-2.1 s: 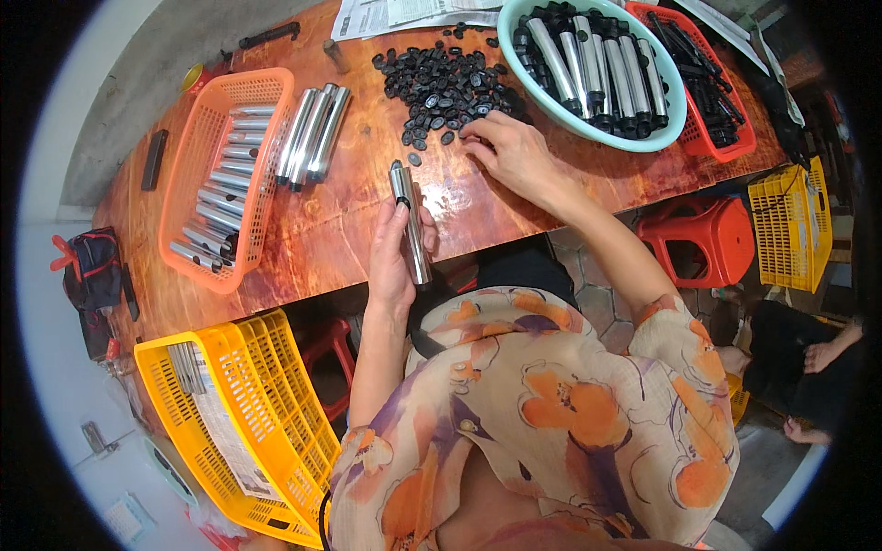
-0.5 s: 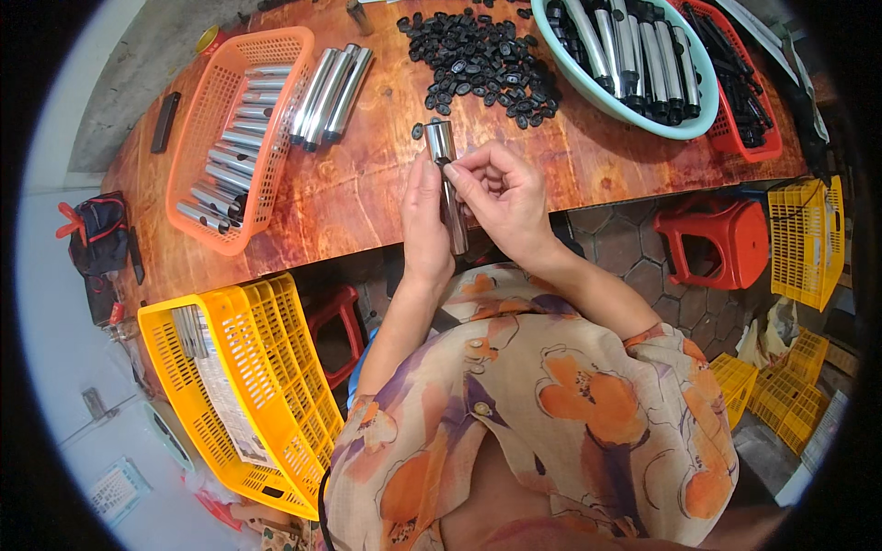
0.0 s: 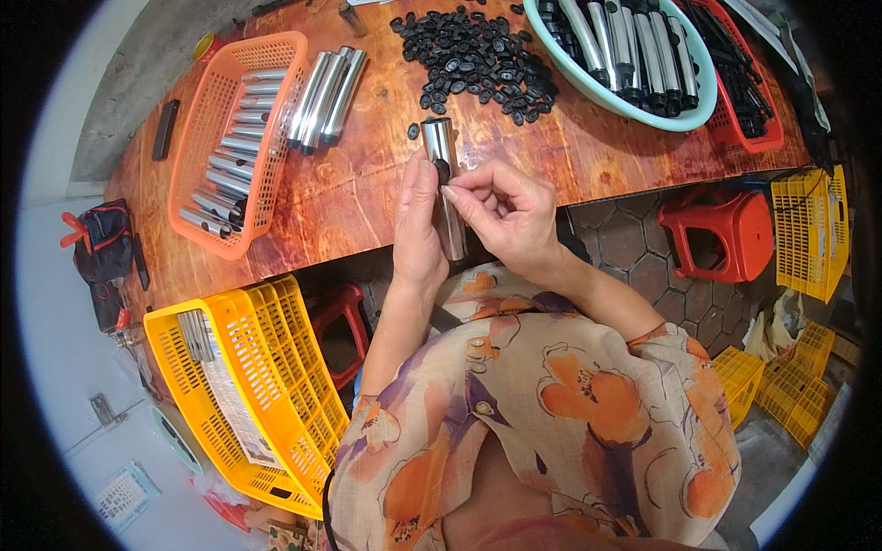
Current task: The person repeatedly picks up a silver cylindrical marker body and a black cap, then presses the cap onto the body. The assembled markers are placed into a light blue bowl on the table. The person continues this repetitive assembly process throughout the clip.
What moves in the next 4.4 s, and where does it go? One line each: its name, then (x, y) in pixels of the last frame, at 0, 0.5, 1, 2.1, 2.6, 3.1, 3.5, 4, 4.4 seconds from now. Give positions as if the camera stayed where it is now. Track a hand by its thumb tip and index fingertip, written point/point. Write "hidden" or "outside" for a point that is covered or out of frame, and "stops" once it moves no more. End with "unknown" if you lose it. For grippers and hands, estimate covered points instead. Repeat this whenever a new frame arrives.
silver metal tube: (446, 190) (445, 192) (447, 196) (502, 251) (496, 217) (490, 230) (462, 260) (456, 256) (451, 256)
small black oval button: (441, 171) (444, 175) (436, 175) (503, 222) hidden hidden hidden hidden hidden
left hand: (409, 166)/(444, 148) (422, 163)/(449, 147) (426, 161)/(462, 152) (487, 208)/(521, 193) (507, 234)/(486, 208) (505, 244)/(485, 210) (462, 232)/(474, 242) (482, 248)/(474, 258) (485, 257)/(479, 260)
right hand: (454, 193)/(460, 187) (452, 211)/(450, 198) (466, 204)/(462, 192) (491, 200)/(499, 205) (486, 180)/(489, 183) (476, 187)/(488, 194) (418, 204)/(440, 188) (392, 217)/(386, 181) (393, 218)/(388, 184)

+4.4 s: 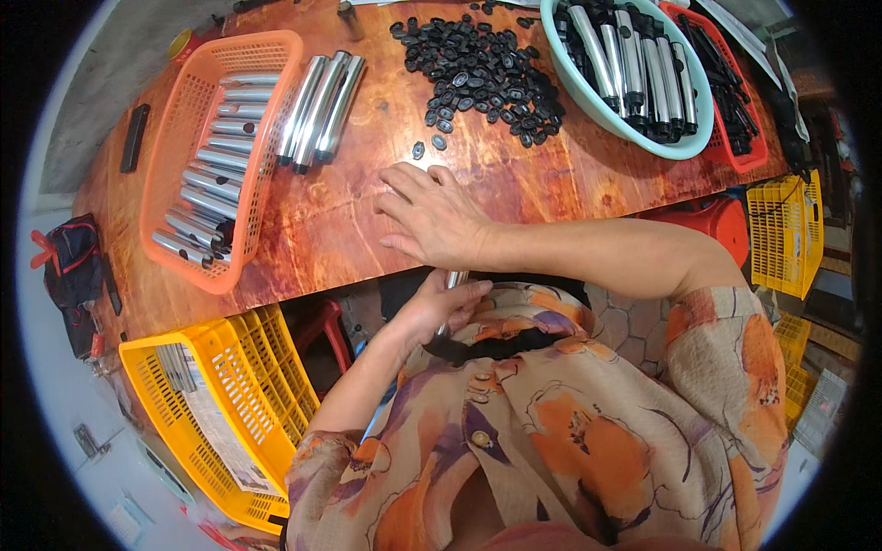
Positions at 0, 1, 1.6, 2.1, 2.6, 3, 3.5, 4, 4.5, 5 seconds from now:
silver metal tube: (453, 281) (450, 283) (449, 227) (460, 230) (477, 223) (476, 219) (482, 227) (489, 228) (503, 265) (485, 241)
small black oval button: hidden hidden (446, 219) (488, 177) (477, 198) (473, 196) (475, 201) (479, 205) (502, 227) hidden
left hand: (489, 282)/(482, 284) (471, 263)/(490, 268) (442, 245)/(429, 225) (473, 229)/(470, 224) (448, 197)/(486, 186) (447, 193)/(483, 188) (459, 190)/(499, 197) (470, 194)/(502, 187) (495, 225)/(519, 219) (492, 255)/(476, 217)
right hand: (392, 242)/(386, 206) (384, 233)/(378, 202) (463, 234)/(452, 207) (493, 191)/(488, 172) (479, 214)/(496, 196) (486, 216)/(505, 206) (506, 190)/(513, 175) (499, 210)/(510, 167) (489, 188)/(491, 210) (478, 187)/(492, 207)

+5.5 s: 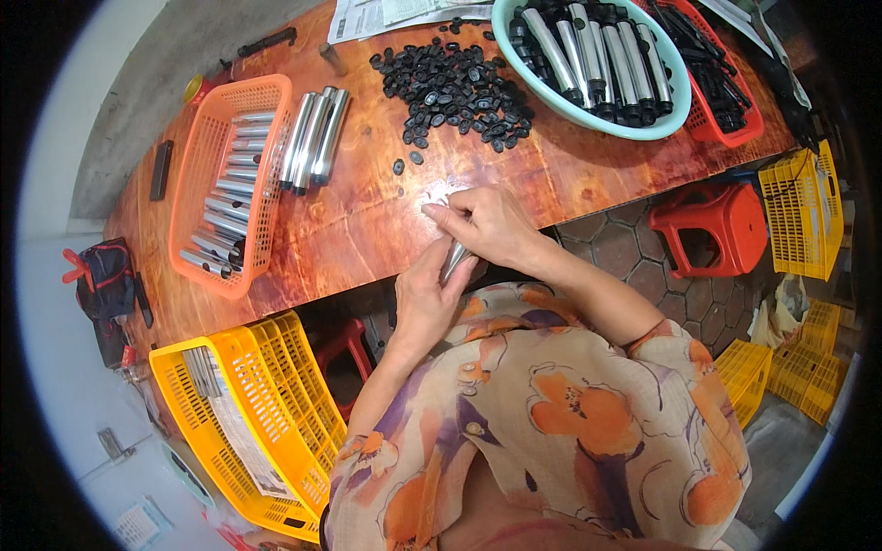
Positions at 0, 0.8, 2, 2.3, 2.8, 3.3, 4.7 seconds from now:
silver metal tube: (453, 258) (434, 286) (427, 248) (433, 238) (439, 239) (448, 220) (483, 326)
black round end cap: hidden hidden hidden hidden hidden (446, 148) (524, 293)
left hand: (467, 259)/(457, 239) (462, 290)/(456, 291) (411, 225)/(453, 233) (411, 213)/(458, 220) (418, 214)/(464, 219) (423, 199)/(462, 198) (507, 393)/(529, 307)
right hand: (435, 213)/(460, 225) (374, 251)/(364, 219) (634, 72)/(631, 70) (541, 69)/(537, 59) (523, 59)/(529, 50) (460, 156)/(438, 145) (495, 335)/(493, 319)

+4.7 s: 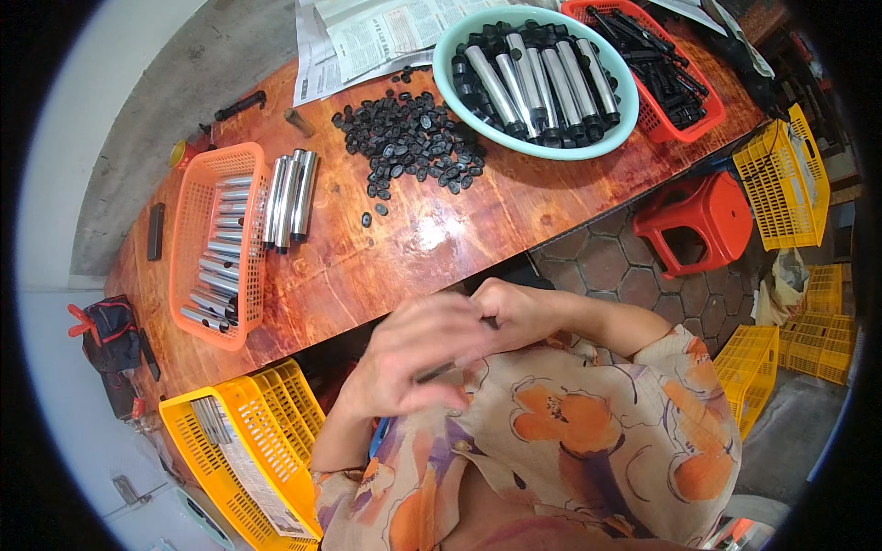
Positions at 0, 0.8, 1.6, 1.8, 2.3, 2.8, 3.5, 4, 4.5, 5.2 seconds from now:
silver metal tube: (449, 358) (543, 65) (524, 83) stops
silver metal tube: (303, 196) (302, 194) (328, 203) (329, 206) (339, 240) (366, 252) (377, 265) (377, 270) (385, 274) (347, 272)
black round end cap: (489, 324) (567, 102) (539, 122) stops
small black oval button: (380, 209) (380, 209) (380, 209) (380, 209) (386, 210) (380, 217) (369, 247) (367, 248) (358, 261) (368, 219)
left hand: (472, 416)/(485, 337) (312, 202)/(311, 197) (343, 202)/(326, 198) (343, 205)/(322, 201) (323, 227)/(345, 228) (353, 234)/(364, 225) (355, 239)/(382, 234) (351, 243)/(386, 227) (385, 247)/(402, 243) (317, 253)/(347, 234)
right hand: (463, 366)/(462, 351) (555, 88)/(558, 56) (469, 184)/(459, 159) (425, 216)/(415, 198) (391, 216)/(387, 205) (383, 224)/(384, 220) (378, 243)/(379, 242) (383, 257)/(382, 248) (385, 220)/(375, 209) (372, 224)/(370, 207)

